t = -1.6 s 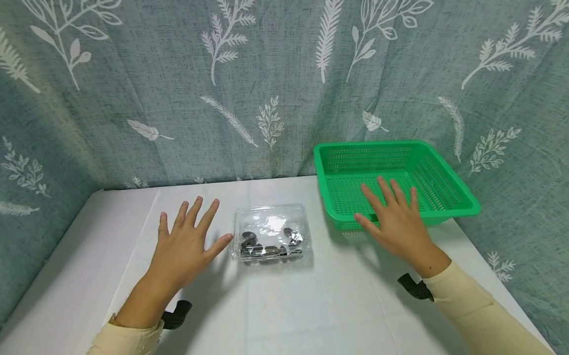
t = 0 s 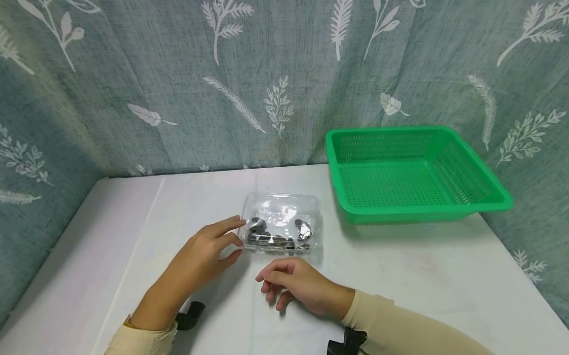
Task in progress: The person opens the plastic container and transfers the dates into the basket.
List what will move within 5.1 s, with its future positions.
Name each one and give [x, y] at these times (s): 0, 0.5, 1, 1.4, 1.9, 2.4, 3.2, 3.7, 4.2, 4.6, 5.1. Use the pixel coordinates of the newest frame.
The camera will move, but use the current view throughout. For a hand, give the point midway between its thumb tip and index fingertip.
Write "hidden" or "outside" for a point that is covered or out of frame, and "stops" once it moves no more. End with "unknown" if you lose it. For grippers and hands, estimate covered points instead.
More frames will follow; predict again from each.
left hand: [232, 249] [237, 257] [241, 262] [240, 263] [239, 264] [239, 262] [239, 262] [239, 260] [232, 226] [227, 189] [234, 199]
right hand: [253, 279] [259, 262] [261, 261] [261, 261] [262, 262] [262, 262] [262, 264] [261, 264] [259, 263] [258, 267] [254, 275]

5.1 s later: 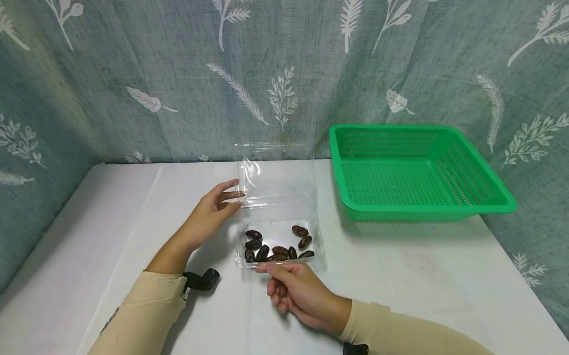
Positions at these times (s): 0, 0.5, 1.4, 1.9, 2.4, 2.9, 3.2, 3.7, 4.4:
left hand: [234, 192] [235, 201] stops
right hand: [252, 269] [244, 300] [275, 235] [263, 225] [262, 237] [264, 240] [266, 244] [267, 249] [270, 252]

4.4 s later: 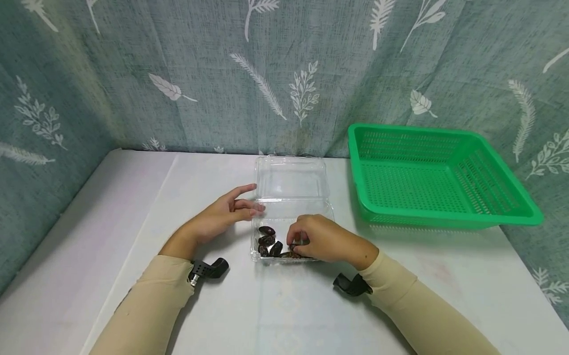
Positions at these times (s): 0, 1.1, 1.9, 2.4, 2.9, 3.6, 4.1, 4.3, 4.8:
dark brown date: [294, 247] [325, 198] [374, 174] [372, 193] [372, 197] [380, 204] stops
right hand: [285, 249] [316, 198] [365, 169] [362, 189] [360, 194] [361, 183] [349, 176] [336, 186] [312, 209]

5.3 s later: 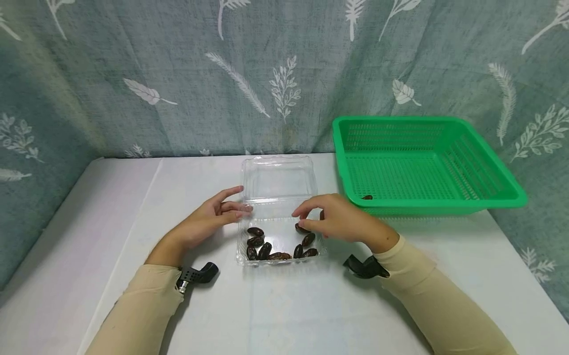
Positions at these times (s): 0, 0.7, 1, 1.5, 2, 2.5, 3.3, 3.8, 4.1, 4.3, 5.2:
dark brown date: [302, 228] [302, 228] [302, 227] [303, 229] [302, 231] [302, 219] [306, 214] [319, 193] [328, 183] [336, 176] [364, 171]
right hand: [290, 220] [292, 223] [290, 226] [292, 232] [291, 232] [292, 221] [297, 215] [309, 192] [319, 180] [327, 172] [353, 166]

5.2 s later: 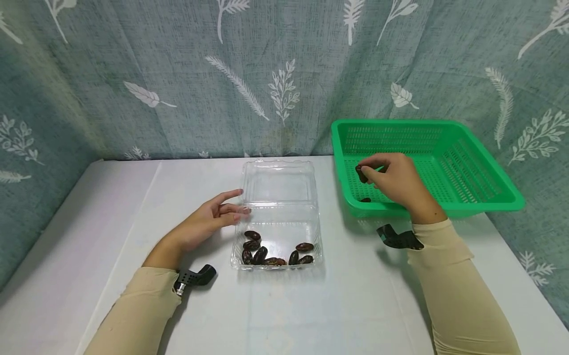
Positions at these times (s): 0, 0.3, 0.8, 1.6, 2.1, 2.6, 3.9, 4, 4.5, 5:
dark brown date: [362, 174] [361, 181] [358, 193] [368, 197] stops
right hand: [351, 168] [350, 177] [346, 187] [344, 185] [340, 170] [315, 191] [291, 236] [291, 237] [291, 245] [292, 249]

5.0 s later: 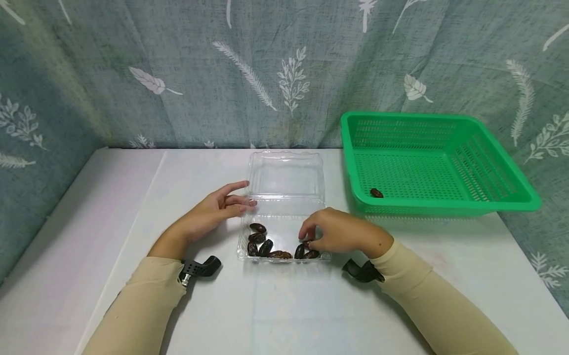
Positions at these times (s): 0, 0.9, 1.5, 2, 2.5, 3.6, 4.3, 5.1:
dark brown date: [308, 245] [310, 226] [326, 195] [349, 172] [367, 166] [372, 192] [378, 193] [378, 193]
left hand: [242, 195] [242, 194] [241, 196] [242, 195] [243, 194] [242, 196] [243, 199] [249, 208]
right hand: [298, 243] [299, 228] [316, 197] [339, 169] [358, 161] [361, 191] [356, 180] [301, 234]

